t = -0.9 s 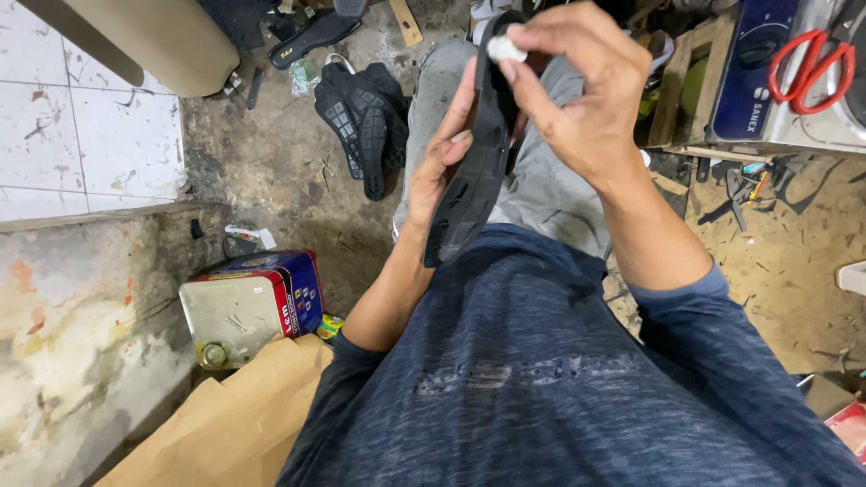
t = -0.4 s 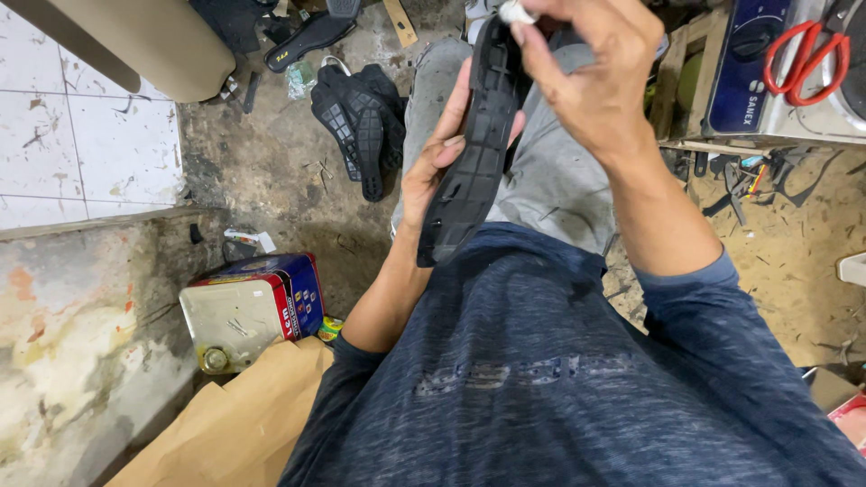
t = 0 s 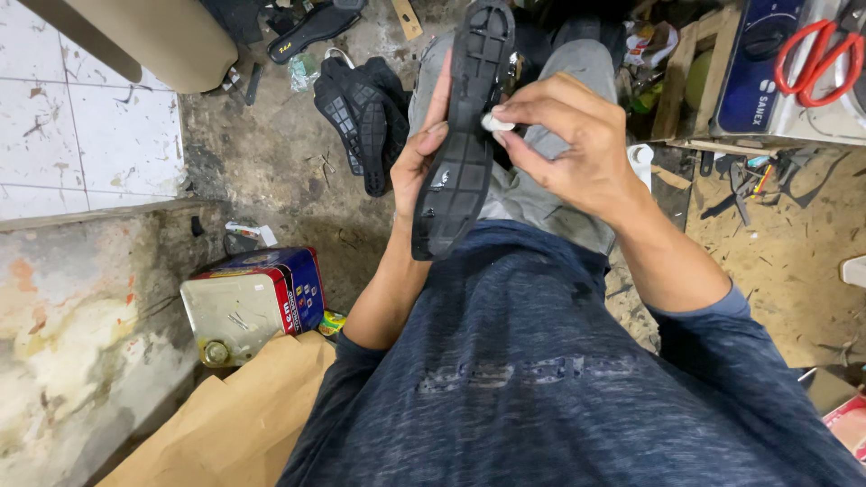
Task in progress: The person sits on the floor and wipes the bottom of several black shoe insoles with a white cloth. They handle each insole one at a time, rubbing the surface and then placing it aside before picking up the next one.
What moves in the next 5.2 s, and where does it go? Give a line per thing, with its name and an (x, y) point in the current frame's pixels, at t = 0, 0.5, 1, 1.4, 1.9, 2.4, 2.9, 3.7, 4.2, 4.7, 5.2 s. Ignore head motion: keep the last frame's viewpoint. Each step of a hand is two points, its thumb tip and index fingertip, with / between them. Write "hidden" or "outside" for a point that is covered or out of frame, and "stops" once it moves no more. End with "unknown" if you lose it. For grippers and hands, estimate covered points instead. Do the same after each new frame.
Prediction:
black rubber shoe sole: (465, 133) (478, 142) (483, 129) (482, 124) (479, 134) (469, 125) (491, 133) (460, 129) (440, 128) (373, 132) (373, 132)
small white cloth wad: (497, 122) (481, 129) (479, 136) (469, 149) (493, 125) (494, 143) (520, 92) (549, 153) (533, 166) (563, 148) (559, 138)
left hand: (442, 132)/(455, 53) (415, 108)/(482, 70) (400, 105)/(483, 66) (391, 105)/(478, 63) (394, 98)/(474, 63) (385, 93)/(463, 58) (407, 106)/(491, 76) (372, 107)/(457, 67) (370, 100)/(436, 75) (314, 149)/(297, 133) (509, 157)/(519, 131)
right hand: (508, 123)/(509, 103) (492, 132)/(491, 110) (482, 150)/(482, 131) (472, 173)/(470, 155) (491, 145)/(494, 130) (491, 166)/(496, 153) (524, 111)/(531, 92) (548, 165)/(561, 140) (539, 176)/(550, 151) (568, 154)/(582, 136) (563, 148)/(575, 127)

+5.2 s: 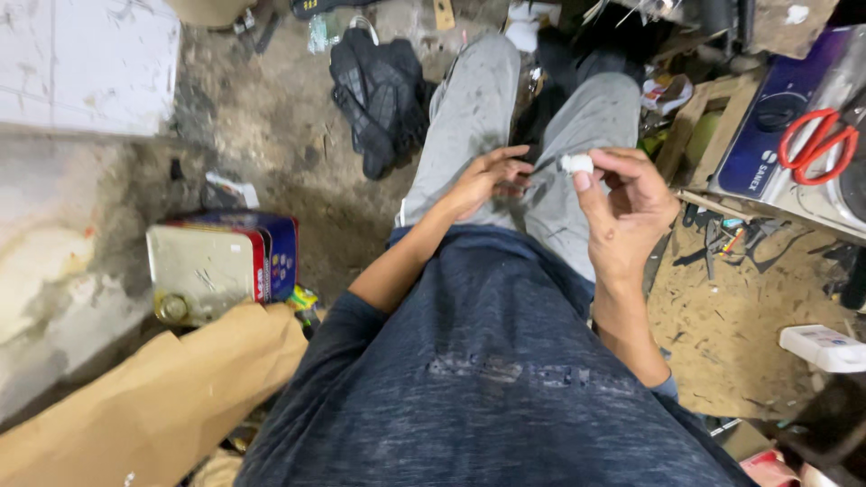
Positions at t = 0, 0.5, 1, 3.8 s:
black rubber shoe sole: hidden outside outside (489, 107)
left hand: (514, 168)/(527, 146) outside outside (460, 85)/(483, 39)
right hand: (578, 173)/(593, 157) (584, 180)/(602, 163) (579, 189)/(594, 174) unknown

